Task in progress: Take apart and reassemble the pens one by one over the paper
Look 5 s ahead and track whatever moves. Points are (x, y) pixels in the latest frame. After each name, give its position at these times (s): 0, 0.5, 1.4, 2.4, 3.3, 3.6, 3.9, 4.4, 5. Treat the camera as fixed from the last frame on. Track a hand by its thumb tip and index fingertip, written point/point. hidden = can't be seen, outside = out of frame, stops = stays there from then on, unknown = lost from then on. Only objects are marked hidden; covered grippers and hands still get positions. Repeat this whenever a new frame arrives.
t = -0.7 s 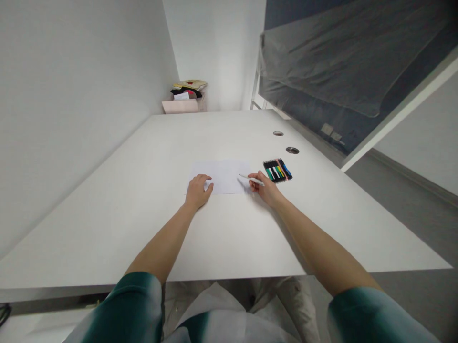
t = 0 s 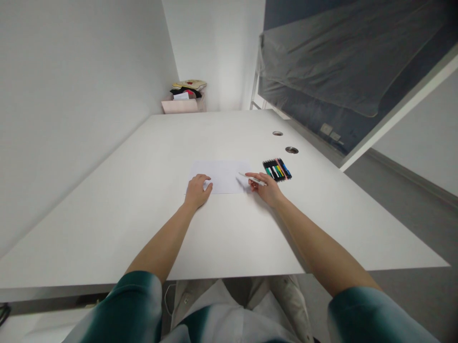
white pen: (253, 179) (252, 175) (261, 170) stops
left hand: (210, 184)/(210, 181) (210, 185)/(211, 181) (213, 186)/(214, 184) (212, 186)/(213, 184) (211, 186)/(212, 184) (205, 186)/(205, 180) (203, 191)/(204, 184) (210, 197)/(198, 179) (211, 199)/(201, 182)
right hand: (258, 173)/(247, 176) (254, 181)/(253, 175) (266, 176)/(267, 175) (268, 173)/(268, 174) (269, 172)/(267, 173) (258, 176)/(254, 175) (253, 184)/(249, 179) (240, 197)/(247, 180) unknown

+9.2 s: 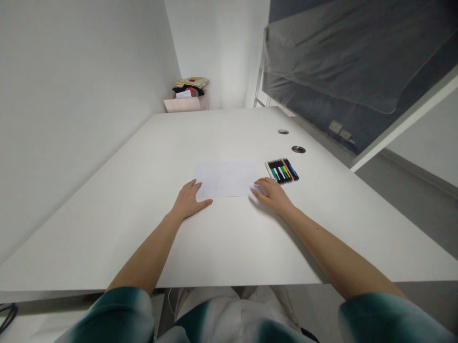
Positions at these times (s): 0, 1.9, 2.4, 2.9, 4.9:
left hand: (211, 200)/(201, 184) outside outside (114, 237)/(108, 231) (209, 183)/(209, 181)

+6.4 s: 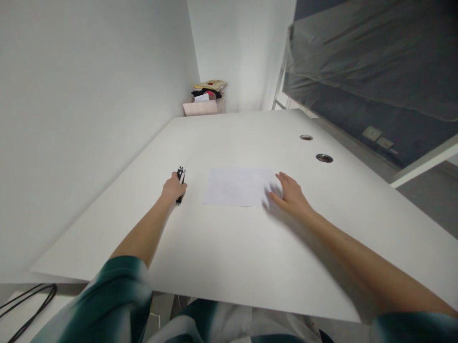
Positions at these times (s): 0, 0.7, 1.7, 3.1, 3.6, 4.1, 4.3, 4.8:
left hand: (186, 185)/(183, 179) (198, 182)/(181, 174) (192, 182)/(185, 174) (217, 195)/(214, 185) (222, 196)/(217, 183) (222, 196)/(217, 183) (221, 193)/(217, 183) (193, 182)/(192, 180)
right hand: (268, 194)/(271, 175) (286, 191)/(284, 179) (272, 204)/(269, 193) (277, 196)/(274, 189) (272, 197)/(278, 183) (271, 198)/(276, 185) (272, 198)/(275, 185) (275, 192)/(277, 180)

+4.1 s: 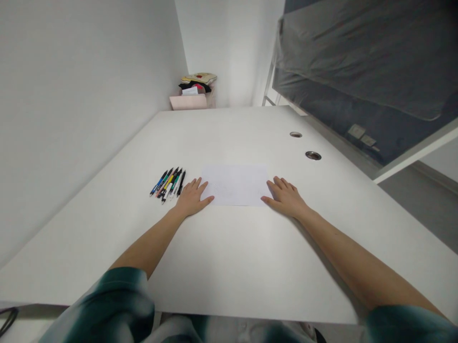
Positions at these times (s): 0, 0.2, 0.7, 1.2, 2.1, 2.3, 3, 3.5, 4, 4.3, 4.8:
black pen: (181, 184) (181, 184) (181, 184) (183, 183) (224, 179) (232, 181) (239, 182) stops
left hand: (212, 196)/(206, 183) (210, 194)/(206, 183) (180, 182)/(179, 181) (183, 184)/(182, 181) (225, 182)/(221, 179) (234, 182)/(229, 179) (224, 182)/(219, 182) stops
right hand: (262, 197)/(267, 183) (263, 197)/(266, 183) (266, 191)/(268, 179) (267, 191)/(267, 180) (252, 192)/(247, 184) (249, 187)/(247, 185) (255, 185)/(255, 182) stops

